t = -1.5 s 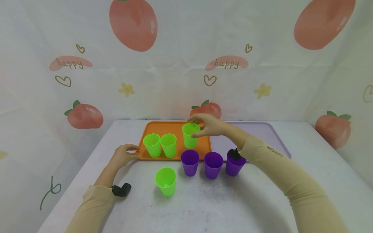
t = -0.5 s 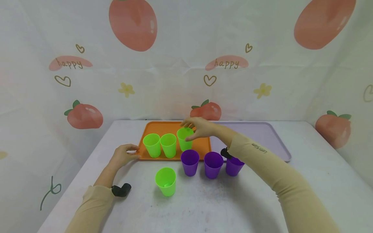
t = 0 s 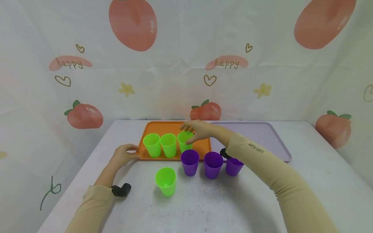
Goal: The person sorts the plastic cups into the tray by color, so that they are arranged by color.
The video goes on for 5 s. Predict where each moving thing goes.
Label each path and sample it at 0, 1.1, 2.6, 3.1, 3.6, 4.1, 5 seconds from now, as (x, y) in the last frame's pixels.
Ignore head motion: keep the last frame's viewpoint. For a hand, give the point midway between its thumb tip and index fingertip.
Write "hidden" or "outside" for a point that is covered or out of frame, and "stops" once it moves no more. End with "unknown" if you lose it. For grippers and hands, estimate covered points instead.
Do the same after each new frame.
right hand: (182, 138) (182, 139) (192, 152) (187, 167) (178, 176) (169, 178) (161, 180)

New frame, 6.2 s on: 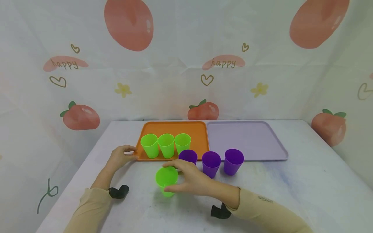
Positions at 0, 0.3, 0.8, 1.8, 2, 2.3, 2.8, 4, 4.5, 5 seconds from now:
green plastic cup: (167, 181) (171, 178) (181, 170) (201, 154) (203, 151) (208, 146) (212, 139) (212, 133) (210, 131) (205, 132)
right hand: (161, 179) (166, 177) (177, 167) (198, 151) (201, 147) (206, 142) (211, 134) (211, 128) (208, 126) (203, 127)

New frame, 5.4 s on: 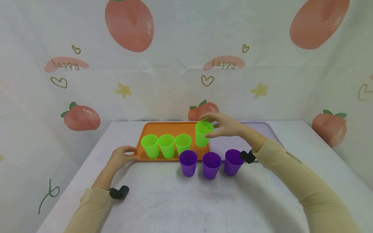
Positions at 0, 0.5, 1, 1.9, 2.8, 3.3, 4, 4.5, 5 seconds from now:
green plastic cup: (204, 134) (202, 138) (201, 142) stops
right hand: (201, 128) (198, 132) (197, 137) (197, 140) (202, 130) (220, 130) (266, 139) (283, 153) (285, 155)

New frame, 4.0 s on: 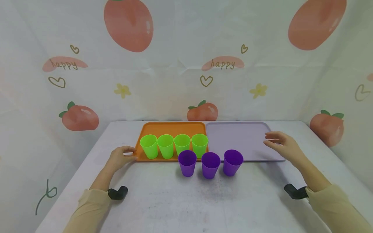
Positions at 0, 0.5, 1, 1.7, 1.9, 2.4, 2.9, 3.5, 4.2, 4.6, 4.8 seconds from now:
purple plastic cup: (187, 163) (187, 163) (187, 163) (187, 163) (187, 163) (187, 163) (188, 163) (187, 162) (186, 158) (186, 149) (187, 142)
left hand: (133, 156) (133, 156) (133, 155) (138, 138) (154, 144) (179, 156) (186, 159) (187, 159) (187, 155) (186, 147) (187, 138)
right hand: (265, 139) (282, 153) stops

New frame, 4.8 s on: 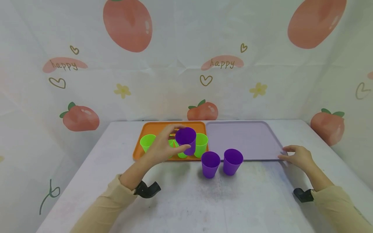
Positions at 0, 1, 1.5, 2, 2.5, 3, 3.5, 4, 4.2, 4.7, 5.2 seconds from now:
purple plastic cup: (186, 141) (208, 127) (218, 135) (219, 141) stops
left hand: (186, 138) (208, 123) (219, 132) (221, 138) (220, 141) (220, 138) (212, 138) (202, 149) (202, 153) (206, 161) (211, 161)

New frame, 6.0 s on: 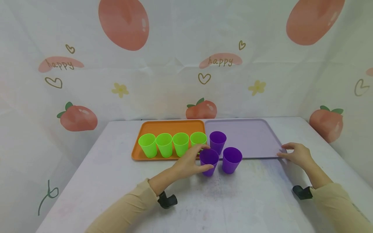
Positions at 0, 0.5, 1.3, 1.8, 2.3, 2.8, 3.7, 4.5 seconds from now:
purple plastic cup: (209, 162) (209, 159) (217, 142) (228, 132) (235, 131) (237, 137) (235, 140) (234, 139)
left hand: (210, 158) (210, 155) (218, 138) (230, 129) (236, 128) (240, 134) (236, 138) (236, 137)

